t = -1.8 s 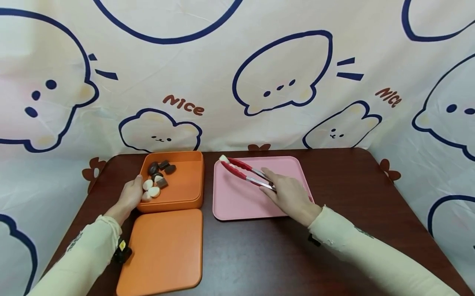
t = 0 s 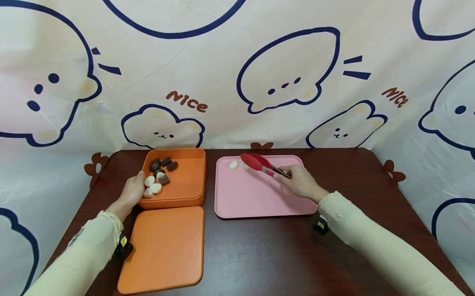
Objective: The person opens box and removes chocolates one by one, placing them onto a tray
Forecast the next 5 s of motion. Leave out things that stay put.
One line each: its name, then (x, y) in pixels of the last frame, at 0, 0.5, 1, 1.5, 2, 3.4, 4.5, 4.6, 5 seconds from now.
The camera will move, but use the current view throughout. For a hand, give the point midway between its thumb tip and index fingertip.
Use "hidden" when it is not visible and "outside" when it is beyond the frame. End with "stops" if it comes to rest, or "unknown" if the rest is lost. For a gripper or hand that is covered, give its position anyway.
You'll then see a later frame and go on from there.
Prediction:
red-tipped metal tongs: (269, 169) (259, 171) (247, 171) (230, 174) (220, 176) (196, 182) (177, 184) stops
right hand: (269, 177) (263, 180) (251, 179) (236, 181) (225, 186) (199, 186) (182, 181) stops

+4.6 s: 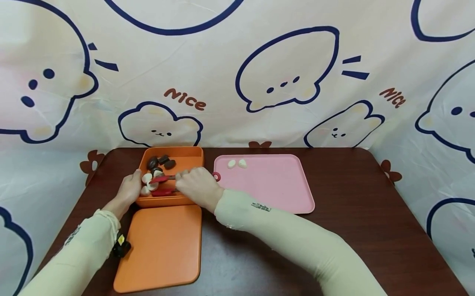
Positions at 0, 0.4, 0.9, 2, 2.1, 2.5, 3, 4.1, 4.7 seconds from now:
red-tipped metal tongs: (174, 183) (175, 183) (184, 180) (202, 180) (205, 181) (217, 181) (229, 186) (259, 177) (273, 173)
white chocolate piece: (154, 186) (154, 186) (158, 179) (169, 172) (172, 172) (184, 171) (197, 176) (233, 164) hidden
right hand: (179, 180) (181, 181) (186, 181) (207, 184) (210, 185) (223, 186) (235, 191) (265, 187) (278, 185)

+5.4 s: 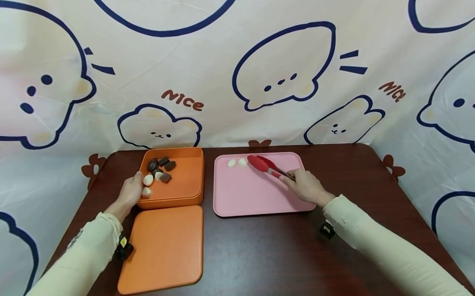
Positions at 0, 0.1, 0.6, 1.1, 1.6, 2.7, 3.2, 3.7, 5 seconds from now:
red-tipped metal tongs: (273, 170) (273, 170) (266, 167) (236, 174) (212, 178) (188, 186) (177, 187) (174, 187) (193, 183)
white chocolate piece: (147, 192) (147, 192) (147, 192) (147, 192) (147, 192) (147, 192) (147, 192) (147, 192) (163, 179)
right hand: (279, 183) (280, 182) (267, 175) (241, 180) (217, 188) (190, 190) (181, 192) (177, 192) (196, 188)

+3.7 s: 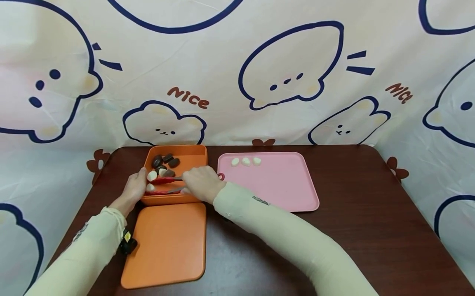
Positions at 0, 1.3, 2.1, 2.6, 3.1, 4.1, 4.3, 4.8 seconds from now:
red-tipped metal tongs: (178, 184) (197, 181) (203, 178) (214, 176) (228, 179) (264, 183) (272, 180) (289, 177)
white chocolate piece: (150, 188) (167, 176) (172, 170) (181, 165) (197, 168) (235, 169) (243, 166) (263, 161)
right hand: (181, 189) (199, 186) (207, 184) (217, 183) (232, 187) (268, 189) (275, 188) (293, 184)

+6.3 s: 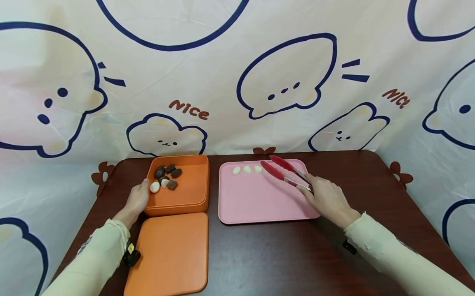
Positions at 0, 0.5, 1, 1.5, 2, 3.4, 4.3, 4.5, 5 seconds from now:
red-tipped metal tongs: (290, 175) (279, 179) (258, 181) (234, 183) (213, 189) (189, 185) (185, 184) (188, 184) (193, 186)
right hand: (296, 183) (283, 190) (263, 191) (239, 192) (220, 198) (190, 191) (186, 190) (189, 189) (195, 188)

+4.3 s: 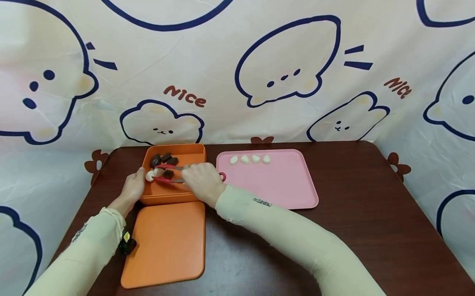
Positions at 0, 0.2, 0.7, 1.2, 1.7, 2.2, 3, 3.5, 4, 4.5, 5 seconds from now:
red-tipped metal tongs: (181, 174) (184, 175) (190, 176) (198, 178) (210, 179) (230, 176) (268, 172) (293, 167) (299, 165) stops
white chocolate piece: (159, 173) (158, 172) (163, 171) (169, 172) (181, 169) (201, 166) (241, 158) (268, 152) (277, 152) stops
right hand: (182, 180) (185, 179) (192, 178) (203, 184) (216, 185) (234, 181) (274, 183) (295, 174) (303, 174) (303, 178) (306, 174)

